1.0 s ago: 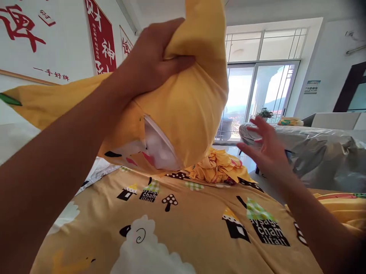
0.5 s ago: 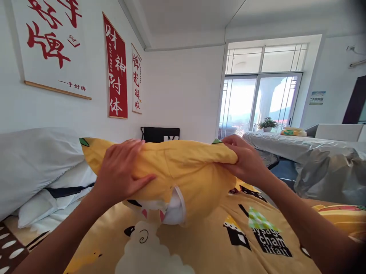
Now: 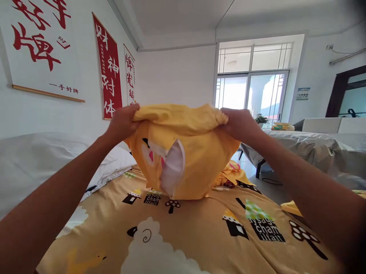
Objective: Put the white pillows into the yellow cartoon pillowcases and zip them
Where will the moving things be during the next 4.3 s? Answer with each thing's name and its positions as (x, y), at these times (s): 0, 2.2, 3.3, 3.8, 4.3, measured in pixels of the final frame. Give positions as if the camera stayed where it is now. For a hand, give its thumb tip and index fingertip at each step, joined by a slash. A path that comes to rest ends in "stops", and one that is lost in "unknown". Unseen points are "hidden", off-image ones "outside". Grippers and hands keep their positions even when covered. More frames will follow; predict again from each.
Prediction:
yellow cartoon pillowcase: (183, 148) (191, 226) (185, 226) (187, 220) (188, 229)
white pillow: (173, 167) (186, 206) (187, 210) (187, 193) (187, 209)
left hand: (147, 124)/(140, 123) (140, 163)/(136, 168) (161, 211)/(151, 223) (146, 192)/(145, 195) (172, 209)/(169, 217)
right hand: (215, 130)/(218, 129) (218, 155)/(221, 156) (239, 214)/(229, 199) (248, 198)/(226, 184) (210, 210)/(200, 207)

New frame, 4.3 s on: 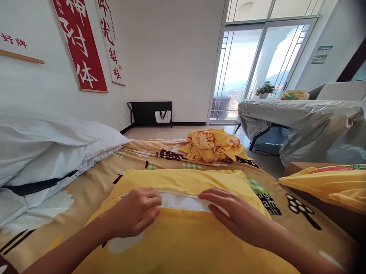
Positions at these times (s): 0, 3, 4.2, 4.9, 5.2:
yellow cartoon pillowcase: (183, 227) (186, 226) (179, 233) (178, 234) (175, 231)
white pillow: (182, 202) (178, 211) (156, 201) stops
left hand: (161, 205)/(159, 212) (185, 187)/(184, 175) (211, 222)/(217, 201) (220, 200)/(218, 200) (217, 177)/(218, 168)
right hand: (211, 202)/(198, 196) (223, 166)/(222, 167) (222, 185)/(214, 180) (228, 179)/(220, 178) (230, 177)/(221, 170)

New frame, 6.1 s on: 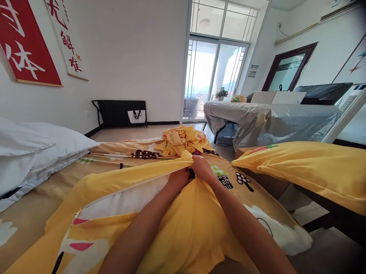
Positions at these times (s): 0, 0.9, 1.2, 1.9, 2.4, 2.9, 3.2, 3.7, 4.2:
yellow cartoon pillowcase: (154, 225) (154, 225) (154, 226) (154, 223) (156, 221) (157, 219) (155, 223) (156, 229) (149, 233)
white pillow: (129, 201) (127, 207) (125, 208) (124, 208) (119, 203) (126, 201) (129, 201) (128, 207) (132, 206)
left hand: (191, 174)/(193, 166) (190, 179)/(192, 180) (188, 180)/(190, 186) (185, 176)/(188, 175) (184, 181)/(184, 185) (189, 164)/(186, 161) (190, 164)/(190, 160) (194, 181)/(196, 183) (198, 175)/(202, 172)
right hand: (195, 164)/(192, 163) (194, 160)/(190, 156) (194, 163)/(189, 157) (196, 165)/(190, 164) (197, 162)/(190, 161) (195, 161)/(191, 160) (197, 162)/(191, 161) (197, 163)/(191, 159) (206, 166)/(201, 166)

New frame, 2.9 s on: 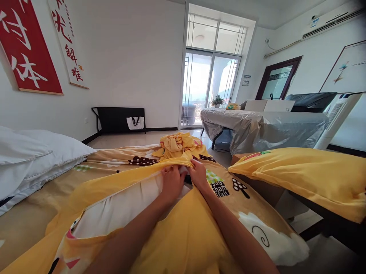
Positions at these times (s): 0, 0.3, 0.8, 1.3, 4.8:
yellow cartoon pillowcase: (152, 228) (150, 232) (150, 239) (143, 243) (145, 241)
white pillow: (120, 209) (124, 209) (122, 216) (126, 214) (117, 214)
left hand: (184, 171)/(182, 167) (186, 171)/(186, 167) (189, 188)/(191, 190) (193, 182)/(197, 179) (188, 197)/(191, 196)
right hand: (190, 167)/(186, 167) (192, 169)/(187, 168) (193, 170)/(187, 166) (201, 172)/(196, 173) (191, 173)/(192, 173)

